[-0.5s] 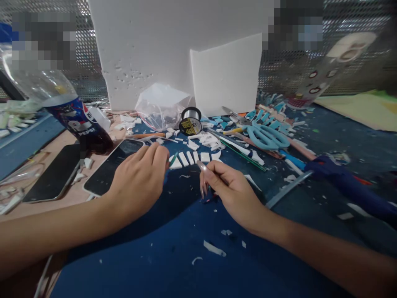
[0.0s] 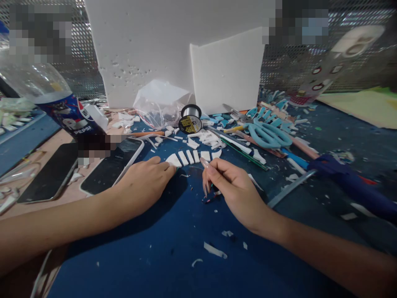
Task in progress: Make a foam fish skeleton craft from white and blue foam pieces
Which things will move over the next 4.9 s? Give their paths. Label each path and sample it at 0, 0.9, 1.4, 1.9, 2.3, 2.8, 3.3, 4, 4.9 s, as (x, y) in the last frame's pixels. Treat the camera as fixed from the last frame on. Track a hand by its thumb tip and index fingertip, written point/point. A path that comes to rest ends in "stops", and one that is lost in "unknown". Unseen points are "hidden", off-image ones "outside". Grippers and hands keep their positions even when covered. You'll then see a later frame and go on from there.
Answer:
clear fishing line with small beads: (213, 196) (216, 192) (209, 192) (209, 194) (209, 194) (209, 195) (208, 203) (203, 204) (205, 222)
left hand: (165, 177)/(165, 182) (180, 162)/(176, 178) (186, 170)/(182, 187) (187, 170)/(182, 188) (186, 170)/(181, 188) (186, 171)/(180, 187) (190, 175)/(182, 189) (185, 174)/(174, 188) (188, 183)/(184, 196)
right hand: (205, 163)/(209, 187) (209, 164)/(212, 188) (203, 171)/(207, 197) (203, 173)/(208, 199) (202, 173)/(207, 200) (203, 174)/(208, 201) (196, 175)/(206, 199) (192, 174)/(201, 196) (196, 180)/(202, 204)

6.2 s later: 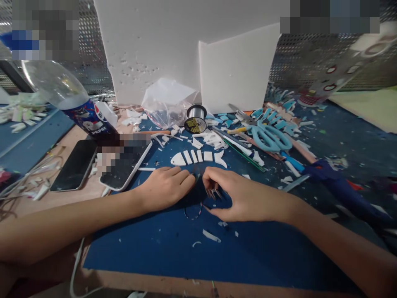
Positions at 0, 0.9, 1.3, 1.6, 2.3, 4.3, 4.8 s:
clear fishing line with small beads: (198, 212) (197, 216) (197, 215) (200, 206) (212, 201) (211, 201) (213, 203)
left hand: (190, 182)/(184, 187) (195, 190)/(187, 194) (196, 192)/(185, 197) (192, 185)/(184, 193) (152, 124)/(152, 128) unknown
right hand: (210, 209)/(210, 195) (204, 205)/(213, 190) (203, 205)/(211, 189) (204, 193)/(190, 179) (211, 161)/(214, 181) (203, 164)/(209, 187) (203, 164)/(210, 187)

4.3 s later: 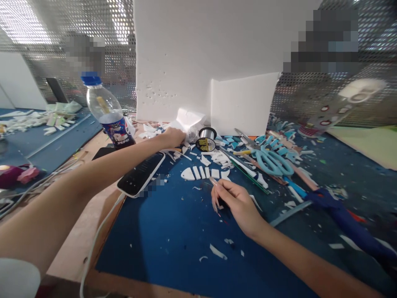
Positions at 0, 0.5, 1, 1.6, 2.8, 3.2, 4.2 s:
clear fishing line with small beads: (220, 215) (222, 218) (222, 218) (222, 217) (211, 205) (206, 205) (216, 216)
right hand: (213, 181)/(218, 202) (214, 181)/(219, 203) (215, 180)/(218, 203) (218, 179)/(223, 200) (207, 180)/(209, 200) (201, 186)/(204, 207) (211, 180)/(213, 200)

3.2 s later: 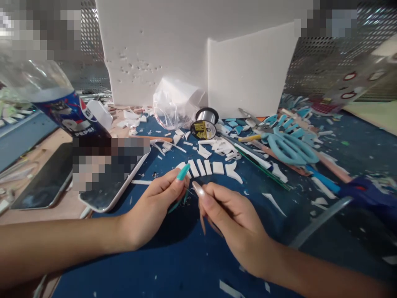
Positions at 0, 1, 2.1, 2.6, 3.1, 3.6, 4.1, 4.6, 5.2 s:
clear fishing line with small beads: (211, 222) (228, 239) (236, 243) (229, 240) (230, 242) (230, 242) (224, 245) (221, 248) (215, 232)
left hand: (187, 175)/(180, 195) (183, 181)/(177, 198) (187, 182)/(182, 200) (190, 183)/(186, 197) (192, 185)/(187, 199) (192, 185)/(187, 199) (197, 189)/(187, 204) (188, 203)/(179, 220) (187, 197)/(182, 215)
right hand: (201, 190)/(208, 223) (215, 180)/(220, 210) (222, 181)/(227, 216) (205, 197)/(215, 230) (203, 197)/(214, 231) (203, 196)/(214, 231) (200, 195)/(211, 227) (201, 195)/(207, 223) (197, 203)/(206, 227)

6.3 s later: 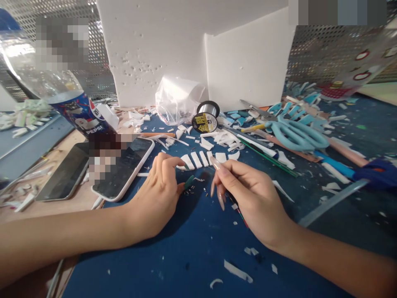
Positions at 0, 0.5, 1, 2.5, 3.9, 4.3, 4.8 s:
clear fishing line with small beads: (241, 214) (239, 214) (237, 207) (202, 191) (202, 189) (199, 182) (199, 186)
left hand: (175, 179)/(181, 170) (178, 194)/(178, 198) (190, 186)/(185, 201) (193, 174)/(189, 196) (196, 176)/(192, 196) (198, 174)/(189, 198) (189, 178)/(183, 189)
right hand: (215, 163)/(218, 190) (213, 162)/(219, 190) (215, 167)/(220, 193) (205, 186)/(215, 213) (203, 183)/(211, 206) (205, 180)/(208, 201) (199, 182)/(206, 204)

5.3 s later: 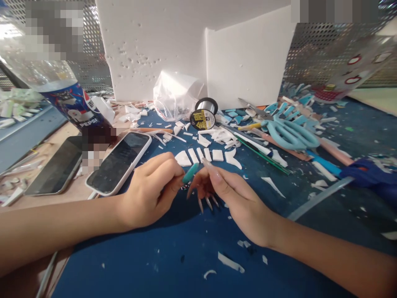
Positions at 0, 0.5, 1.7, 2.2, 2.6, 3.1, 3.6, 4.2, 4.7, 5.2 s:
clear fishing line with small beads: (198, 180) (195, 176) (200, 168) (193, 179) (194, 179) (195, 180) (195, 179) (197, 177) (199, 179) (193, 175)
left hand: (178, 171)/(177, 186) (181, 173)/(179, 183) (188, 172)/(183, 184) (188, 168)/(187, 180) (188, 168)/(186, 180) (190, 168)/(187, 181) (190, 168)/(186, 181) (192, 170)/(190, 183) (186, 178)/(179, 191) (178, 170)/(172, 184)
right hand: (207, 167)/(195, 193) (200, 172)/(206, 198) (209, 164)/(213, 191) (202, 174)/(212, 205) (203, 175)/(212, 206) (203, 174)/(212, 205) (202, 174)/(212, 203) (200, 171)/(212, 199) (196, 175)/(206, 200) (202, 167)/(202, 195)

